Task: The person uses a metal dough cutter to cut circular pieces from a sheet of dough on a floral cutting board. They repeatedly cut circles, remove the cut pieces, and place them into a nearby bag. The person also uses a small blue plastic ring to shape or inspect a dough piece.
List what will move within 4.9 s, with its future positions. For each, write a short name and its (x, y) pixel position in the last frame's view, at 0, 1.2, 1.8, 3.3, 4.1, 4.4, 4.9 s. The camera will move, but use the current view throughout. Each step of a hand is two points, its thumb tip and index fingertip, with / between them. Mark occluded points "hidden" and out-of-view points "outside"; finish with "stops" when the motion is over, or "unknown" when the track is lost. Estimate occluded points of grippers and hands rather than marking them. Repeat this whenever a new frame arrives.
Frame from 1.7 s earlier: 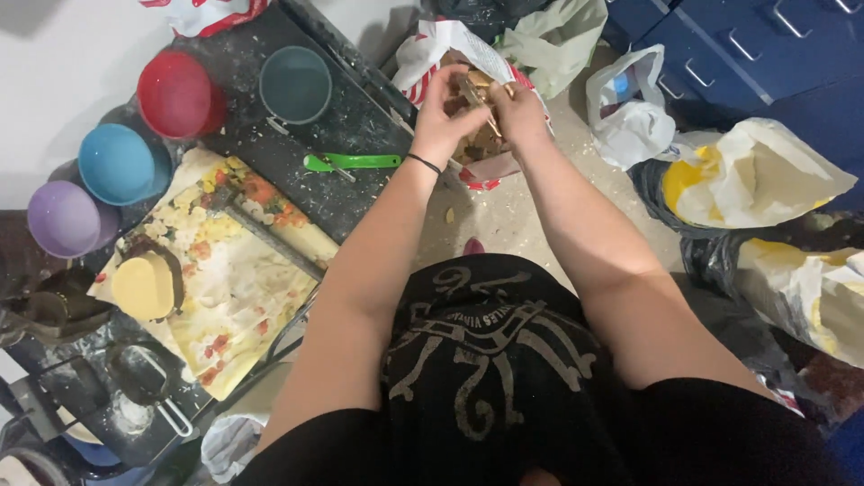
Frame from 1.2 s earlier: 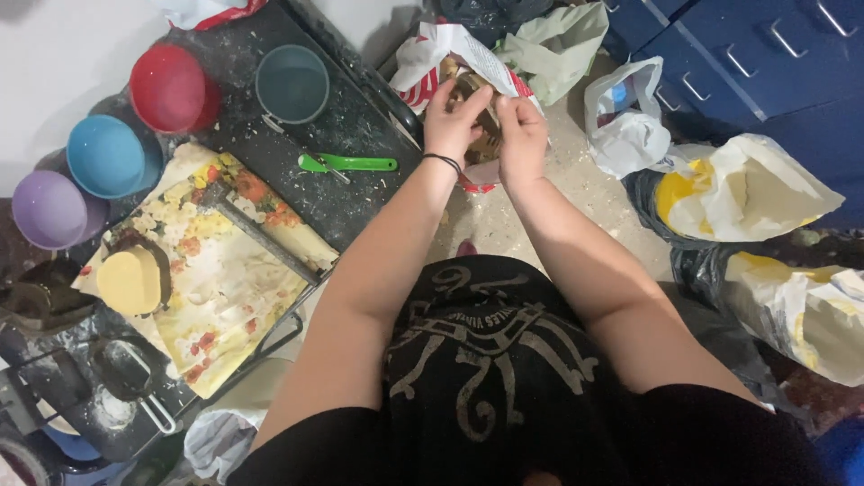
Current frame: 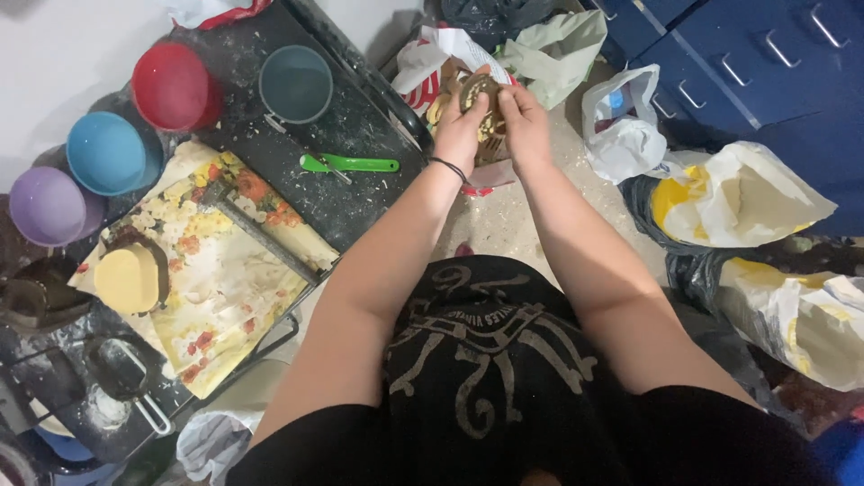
metal hammer: (263, 238) (263, 238) (247, 232) (199, 291) (206, 309) (213, 297) (251, 265)
yellow oval block: (126, 279) (126, 279) (126, 279) hidden hidden hidden (105, 301)
brass mold lid with residue: (479, 99) (147, 364) (98, 423) (88, 437) stops
brass mold base: (151, 262) (151, 262) (151, 262) (148, 284) (160, 278) (148, 288) (168, 306)
left hand: (486, 94)/(484, 69) (149, 358)/(125, 352) (94, 431)/(81, 428) (65, 301)/(111, 260) (89, 298)/(138, 259) (77, 304)/(125, 266) (95, 301)/(90, 281)
right hand: (504, 94)/(492, 93) (419, 162)/(432, 154) (258, 277)/(261, 248) (215, 316)/(232, 339) (211, 320)/(224, 335) (224, 307)/(237, 324) (254, 302)/(282, 303)

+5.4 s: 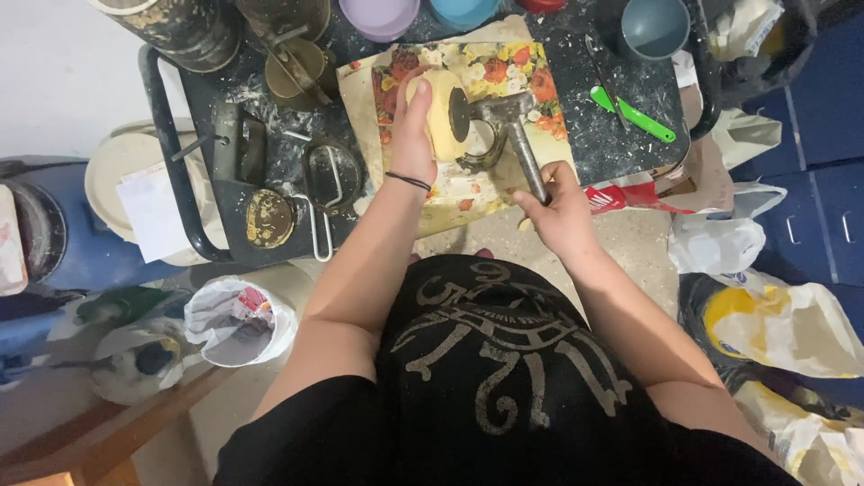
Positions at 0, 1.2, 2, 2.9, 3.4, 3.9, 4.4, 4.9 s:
metal hammer: (527, 155) (519, 140) (537, 100) (545, 110) stops
yellow oval block: (443, 115) (445, 107) (390, 101) stops
brass mold base: (482, 142) (482, 142) (482, 142) (757, 147) (806, 126) (835, 112) (806, 119) (748, 157)
left hand: (427, 81)/(428, 65) (433, 80)/(425, 70) (495, 138)/(453, 88) (644, 180)/(699, 126) (655, 196)/(674, 177) (693, 194)/(707, 181) (701, 198)/(720, 199) (700, 199)/(765, 120)
right hand: (517, 192)/(537, 183) (530, 176)/(530, 173) (539, 131)/(549, 103) (740, 159)/(763, 149) (801, 123)/(852, 101) (824, 129)/(849, 99) (810, 147)/(827, 108) (744, 148)/(768, 108)

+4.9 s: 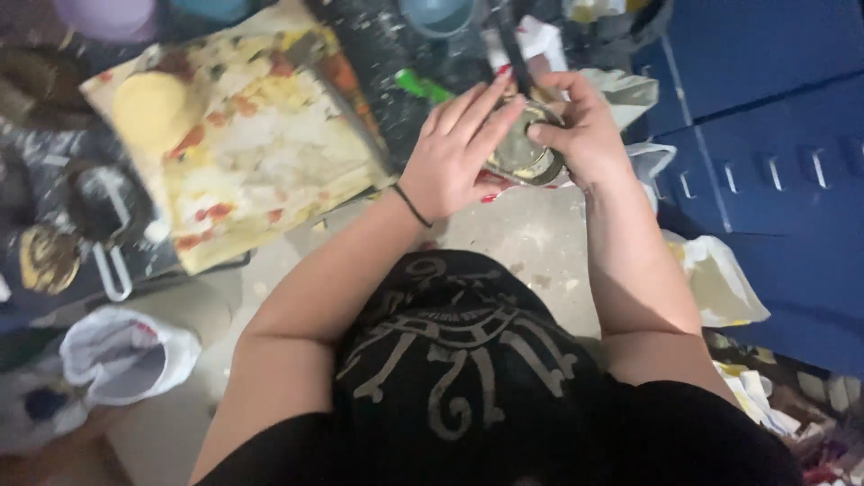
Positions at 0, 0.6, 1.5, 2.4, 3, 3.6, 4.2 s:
brass mold lid with residue: (49, 258) (49, 258) (49, 258) (56, 254) (82, 238) (86, 256) (210, 203)
brass mold base: (524, 143) (231, 200) (91, 252) (194, 220) (102, 252) (111, 247) (175, 239)
brass mold ring: (108, 203) (108, 203) (4, 192) (192, 212) (100, 246) (106, 241) (173, 232)
left hand: (499, 190)/(515, 105) (260, 233)/(198, 174) outside/(32, 218) (8, 290)/(11, 292) (101, 266)/(21, 256) (33, 278)/(19, 281) (163, 242)/(158, 217)
right hand: (527, 132)/(540, 88) (323, 177)/(307, 184) (96, 244)/outside (222, 254)/(163, 188) (82, 316)/(59, 239) (65, 310)/(45, 220) (204, 247)/(160, 177)

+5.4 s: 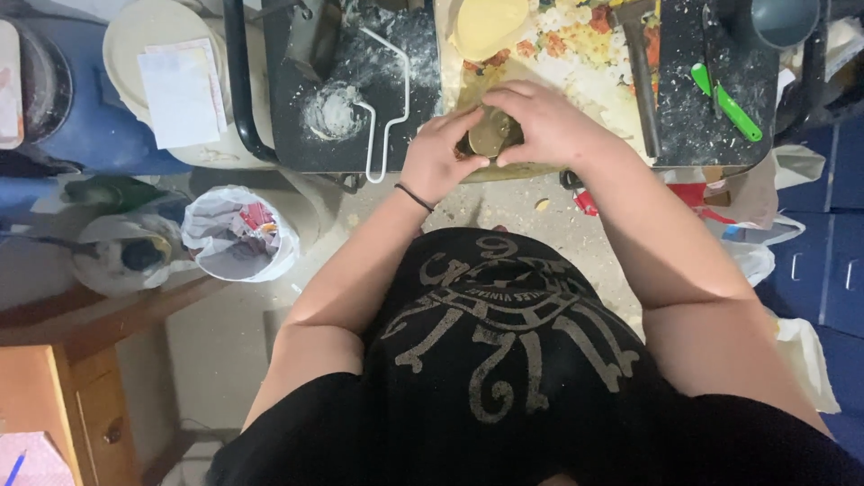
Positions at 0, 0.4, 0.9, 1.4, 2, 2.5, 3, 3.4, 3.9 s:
brass mold lid with residue: (491, 131) (485, 134) (490, 135) (516, 141) (515, 148) (521, 149) (517, 144) (511, 147) (503, 151)
brass mold base: (486, 146) (481, 146) (481, 146) (508, 155) (508, 162) (512, 160) (513, 156) (511, 158) (508, 161)
brass mold ring: (487, 140) (483, 140) (484, 140) (510, 148) (509, 153) (514, 153) (514, 149) (511, 152) (508, 155)
gray metal screw clamp: (313, 35) (313, 35) (304, 15) (478, 115) (481, 130) (497, 135) (498, 132) (485, 134) (498, 141)
left hand: (493, 161)/(483, 112) (379, 108)/(368, 85) (330, 44)/(306, 11) (484, 155)/(477, 98) (490, 169)/(476, 110) (507, 186)/(495, 88) (497, 184)/(509, 92) (499, 184)/(500, 100) (498, 188)/(508, 89)
right hand: (497, 169)/(480, 100) (502, 181)/(480, 97) (503, 173)/(484, 95) (511, 184)/(528, 96) (518, 186)/(529, 108) (499, 182)/(503, 97) (504, 178)/(527, 93) (471, 152)/(497, 163) (481, 133)/(512, 129)

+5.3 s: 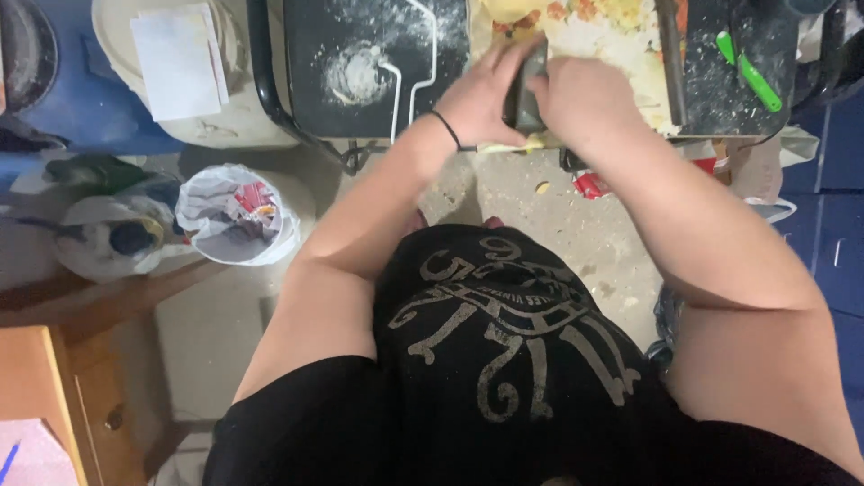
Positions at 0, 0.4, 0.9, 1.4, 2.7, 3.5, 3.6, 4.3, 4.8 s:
brass mold lid with residue: hidden (500, 180) (460, 237) (459, 160) hidden hidden hidden hidden hidden
brass mold base: hidden (500, 195) (463, 248) (462, 169) hidden hidden hidden hidden hidden
brass mold ring: hidden (500, 188) (462, 243) (461, 165) hidden hidden hidden hidden hidden
gray metal screw clamp: (528, 86) (500, 152) (457, 224) (462, 149) hidden hidden hidden hidden hidden
left hand: (532, 150)/(540, 35) (506, 171)/(484, 125) (416, 248)/(403, 232) (365, 328)/(361, 327) (394, 228)/(406, 210) (535, 143)/(538, 117) (528, 138)/(528, 126) (515, 137)/(518, 126) (531, 134)/(529, 125)
right hand: (530, 74)/(552, 102) (502, 149)/(537, 133) (465, 215)/(477, 228) (477, 141)/(477, 155) (452, 250)/(443, 239) (545, 73)/(538, 52) (545, 82)/(543, 61) (598, 60)/(594, 49) (572, 69)/(576, 69)

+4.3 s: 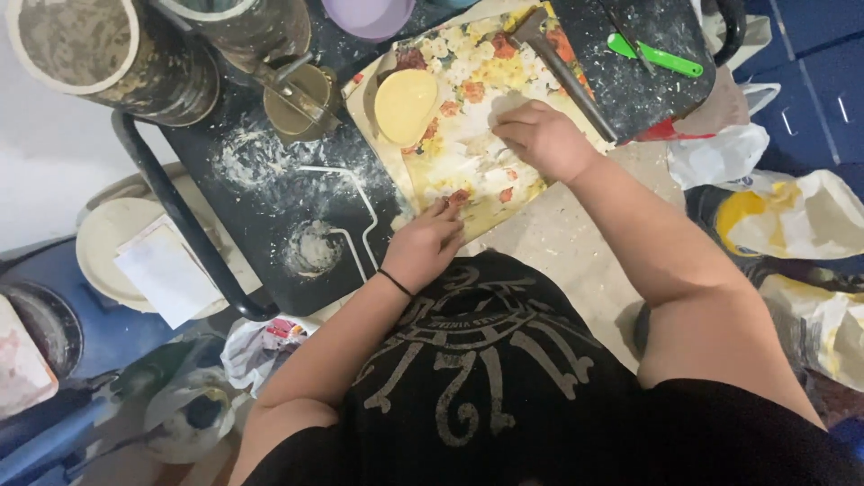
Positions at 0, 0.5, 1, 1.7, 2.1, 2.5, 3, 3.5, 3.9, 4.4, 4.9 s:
metal hammer: (567, 77) (567, 77) (567, 77) (567, 77) (563, 76) (567, 73) (591, 149) (591, 122) stops
yellow oval block: (406, 105) (406, 105) (406, 105) (406, 105) (416, 105) (416, 97) (516, 131) (510, 125) (516, 126) (518, 129) (515, 135)
thin metal knife: (624, 32) (624, 32) (624, 32) (624, 32) (624, 32) (624, 32) (624, 32) (624, 32) (613, 36) (598, 43) (558, 127)
left hand: (464, 242)/(463, 226) (475, 237)/(471, 225) (476, 230)/(474, 220) (476, 222)/(474, 213) (437, 126)/(401, 82) (440, 112)/(422, 62) (519, 115)/(529, 98) (515, 101)/(523, 90) (522, 107)/(529, 93) (525, 104)/(533, 98) (528, 101)/(514, 128)
right hand: (502, 139)/(494, 132) (487, 133)/(491, 129) (739, 108)/(745, 92) (718, 102)/(720, 92) (582, 122)/(590, 96) (589, 112)/(581, 91) (597, 174)/(580, 192) (595, 153)/(588, 150) (615, 62)/(613, 61) (621, 69)/(605, 56) (569, 122)/(592, 132)

